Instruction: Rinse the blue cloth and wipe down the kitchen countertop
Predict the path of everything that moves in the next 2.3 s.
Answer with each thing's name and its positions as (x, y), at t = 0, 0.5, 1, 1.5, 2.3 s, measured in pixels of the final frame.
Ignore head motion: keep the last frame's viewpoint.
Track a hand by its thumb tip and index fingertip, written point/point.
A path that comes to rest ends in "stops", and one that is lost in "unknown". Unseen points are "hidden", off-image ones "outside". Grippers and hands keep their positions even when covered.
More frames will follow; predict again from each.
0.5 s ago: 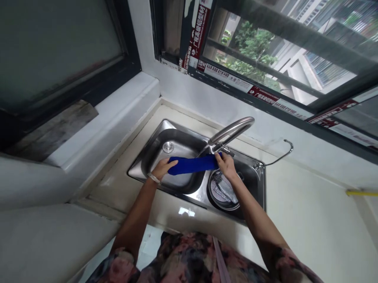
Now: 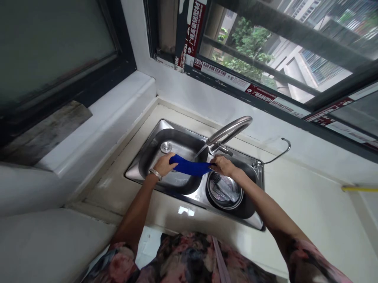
blue cloth: (191, 167) (189, 159) (187, 160) (191, 167) (187, 161)
left hand: (177, 163)/(176, 159) (170, 149)/(171, 147) (171, 149)/(172, 148) (180, 169)/(180, 163) (176, 151)/(173, 144)
right hand: (207, 169)/(211, 168) (203, 153)/(203, 154) (202, 154)/(202, 151) (200, 156)/(201, 152) (196, 159)/(200, 148)

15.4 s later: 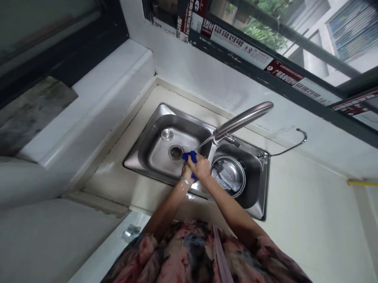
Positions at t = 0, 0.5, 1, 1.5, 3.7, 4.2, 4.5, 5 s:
blue cloth: (191, 160) (191, 158) (195, 152) (190, 160) (189, 156) (179, 150) (181, 144) (180, 137)
right hand: (187, 156)/(193, 163) (188, 159)/(192, 164) (209, 143)/(209, 143) (187, 167)/(191, 164) (231, 137)/(228, 143) (217, 130)/(213, 134) (220, 127)/(215, 130) (230, 125)/(225, 130)

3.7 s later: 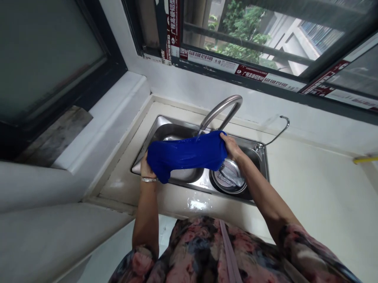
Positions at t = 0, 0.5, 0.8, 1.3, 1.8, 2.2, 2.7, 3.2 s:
blue cloth: (187, 154) (177, 150) (179, 145) (176, 138) (191, 142) (205, 132) (219, 133) (228, 129)
left hand: (151, 149)/(157, 146) (142, 146)/(149, 145) (144, 140)/(150, 139) (131, 135)/(139, 132) (150, 131)/(157, 133) (164, 122)/(168, 123) (175, 120)/(175, 119) (182, 118)/(183, 117)
right hand: (219, 131)/(219, 138) (209, 130)/(206, 133) (210, 126)/(208, 130) (216, 121)/(214, 127) unknown

